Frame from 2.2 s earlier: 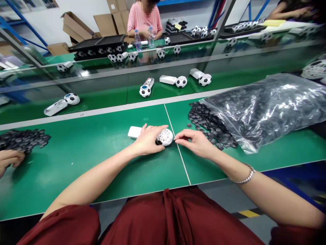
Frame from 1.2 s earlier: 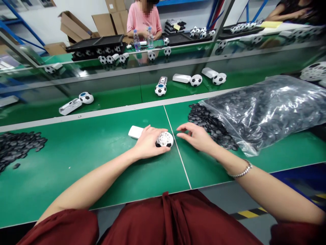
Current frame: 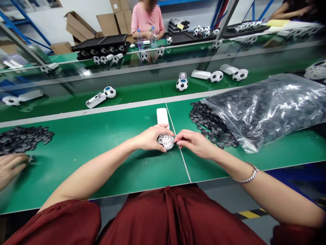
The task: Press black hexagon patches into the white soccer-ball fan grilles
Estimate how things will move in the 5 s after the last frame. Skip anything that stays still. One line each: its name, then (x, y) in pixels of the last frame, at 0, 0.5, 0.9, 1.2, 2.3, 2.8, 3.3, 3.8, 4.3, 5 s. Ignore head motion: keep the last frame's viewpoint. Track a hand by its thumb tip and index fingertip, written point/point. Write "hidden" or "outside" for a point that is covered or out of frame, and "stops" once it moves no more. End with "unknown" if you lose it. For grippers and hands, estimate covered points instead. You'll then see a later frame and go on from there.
white soccer-ball handheld fan: (164, 129) (164, 128) (165, 127) (165, 127) (171, 133) (172, 132) (129, 82) (140, 84) stops
white soccer-ball handheld fan: (101, 97) (101, 97) (101, 97) (101, 97) (101, 97) (101, 97) (101, 97) (166, 83) (162, 125) (164, 138)
black hexagon patch: hidden hidden hidden hidden hidden hidden (196, 144) (196, 144) (188, 142) (175, 139)
left hand: (166, 152)/(175, 136) (173, 148)/(175, 136) (170, 147)/(174, 138) (167, 147)/(173, 135) (166, 147)/(168, 136) (163, 145)/(166, 135) (129, 92)/(125, 88) (163, 95)/(158, 93) (149, 136)/(153, 131) (175, 144)/(176, 124)
right hand: (177, 142)/(175, 143) (172, 142)/(171, 144) (170, 143)/(172, 145) (181, 131)/(185, 132) (166, 144)/(168, 144) (168, 141)/(171, 140) (199, 144)/(196, 141) (200, 144)/(199, 147) (193, 140)/(188, 140) (178, 138)/(177, 138)

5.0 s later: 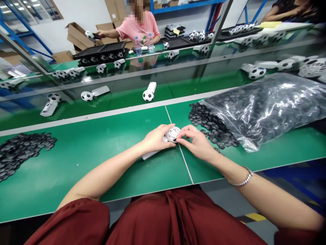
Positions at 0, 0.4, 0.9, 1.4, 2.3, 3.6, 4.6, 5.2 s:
white soccer-ball handheld fan: (164, 140) (165, 139) (167, 139) (165, 134) (161, 134) (167, 133) stops
black hexagon patch: hidden hidden hidden (202, 145) (173, 146) hidden hidden hidden
left hand: (176, 146)/(176, 126) (178, 144)/(176, 127) (175, 143)/(174, 126) (161, 139)/(176, 130) (175, 151)/(175, 132) (169, 153)/(177, 138) (174, 153)/(177, 140) (171, 151)/(176, 141)
right hand: (178, 139)/(178, 140) (179, 139)/(180, 140) (188, 132)/(188, 129) (201, 146)/(200, 146) (175, 146)/(178, 146) (192, 133)/(192, 133) (174, 147)/(173, 148) (173, 145)/(176, 144)

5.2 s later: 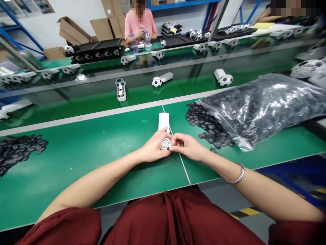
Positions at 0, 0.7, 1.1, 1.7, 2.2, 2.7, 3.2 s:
white soccer-ball handheld fan: (165, 132) (164, 135) (165, 133) (166, 133) (168, 134) (156, 111) (124, 92)
left hand: (168, 152)/(173, 141) (166, 158)/(170, 141) (154, 150)/(163, 137) (158, 151)/(162, 136) (159, 147)/(161, 136) (145, 121)/(145, 111) (130, 101)/(120, 90)
right hand: (170, 146)/(174, 145) (193, 125)/(192, 125) (186, 136)/(184, 135) (162, 145)/(163, 147) (160, 143)/(162, 144) (189, 136)/(188, 131) (216, 147)/(217, 141)

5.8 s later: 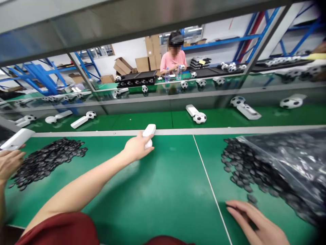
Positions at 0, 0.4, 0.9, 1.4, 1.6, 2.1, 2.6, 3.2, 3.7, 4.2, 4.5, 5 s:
white soccer-ball handheld fan: (148, 135) (172, 161) (200, 185) (203, 185) (204, 187) (198, 182) (199, 175) (199, 174) (198, 173) (199, 172) (199, 173) (204, 177)
black hexagon patch: hidden (247, 211) (219, 196) (215, 193) (215, 196) hidden hidden hidden hidden hidden hidden hidden
black hexagon patch: hidden hidden hidden hidden hidden hidden (224, 198) (217, 196) (216, 195) (216, 195) (216, 194) (206, 196)
left hand: (152, 147)/(152, 135) (170, 175)/(177, 160) (215, 200)/(208, 167) (217, 197)/(210, 170) (219, 207)/(209, 169) (200, 187)/(213, 175) (210, 203)/(214, 172) (220, 204)/(215, 175) (218, 204)/(214, 175) (219, 202)/(215, 176) (217, 198)/(214, 174) (211, 205)/(217, 182)
right hand: (231, 214)/(228, 207) (248, 212)/(243, 209) (221, 197)/(224, 201) (215, 193)/(223, 186) (230, 188)/(231, 182) (249, 191)/(249, 191) (228, 202)/(225, 199) (219, 194)/(221, 197) (220, 196)/(220, 188) (220, 196)/(223, 190) (218, 194)/(220, 184) (258, 200)/(254, 195)

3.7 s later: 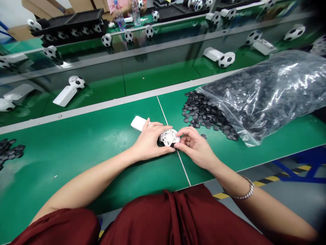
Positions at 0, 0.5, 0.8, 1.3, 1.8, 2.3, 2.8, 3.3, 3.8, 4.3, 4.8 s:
white soccer-ball handheld fan: (156, 132) (156, 132) (155, 131) (158, 131) (161, 129) (161, 127) (162, 128) (163, 129) (162, 132) (166, 132) (168, 131)
black hexagon patch: (173, 145) (173, 145) (174, 144) (166, 149) hidden hidden hidden hidden hidden hidden hidden
black hexagon patch: hidden hidden hidden hidden hidden hidden hidden (202, 142) (186, 143) (169, 144) (164, 145)
left hand: (175, 151)/(173, 129) (176, 149)/(174, 129) (174, 147)/(173, 129) (170, 154)/(176, 134) (165, 155)/(176, 138) (175, 154)/(177, 140) (172, 152)/(175, 139) (172, 156)/(174, 142) (154, 154)/(162, 136) (161, 156)/(162, 137) (164, 149)/(162, 143)
right hand: (176, 145)/(176, 139) (177, 145)/(179, 139) (176, 144)/(177, 135) (205, 137)/(203, 134) (200, 137)/(195, 137) (175, 147)/(172, 149) (170, 148)/(173, 148) (202, 143)/(201, 140) (192, 144)/(190, 144) (171, 145)/(166, 146) (166, 145)/(165, 145)

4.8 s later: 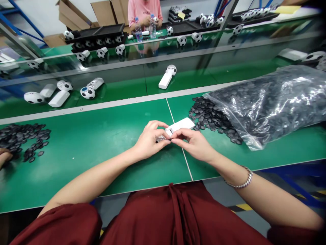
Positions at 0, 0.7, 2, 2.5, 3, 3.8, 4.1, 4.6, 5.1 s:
white soccer-ball handheld fan: (174, 131) (173, 134) (135, 65) (199, 65) stops
white soccer-ball handheld fan: (40, 95) (40, 95) (40, 95) (71, 74) (75, 81) (137, 127) (140, 134) (167, 134) (166, 132)
left hand: (170, 143)/(169, 138) (167, 148)/(166, 130) (151, 87)/(145, 80) (88, 91)/(87, 82) (86, 100)/(89, 89) (147, 146)/(146, 127) (150, 144)/(149, 124) (177, 141)/(173, 120) (178, 141)/(177, 121)
right hand: (173, 139)/(172, 139) (169, 143)/(164, 147) unknown

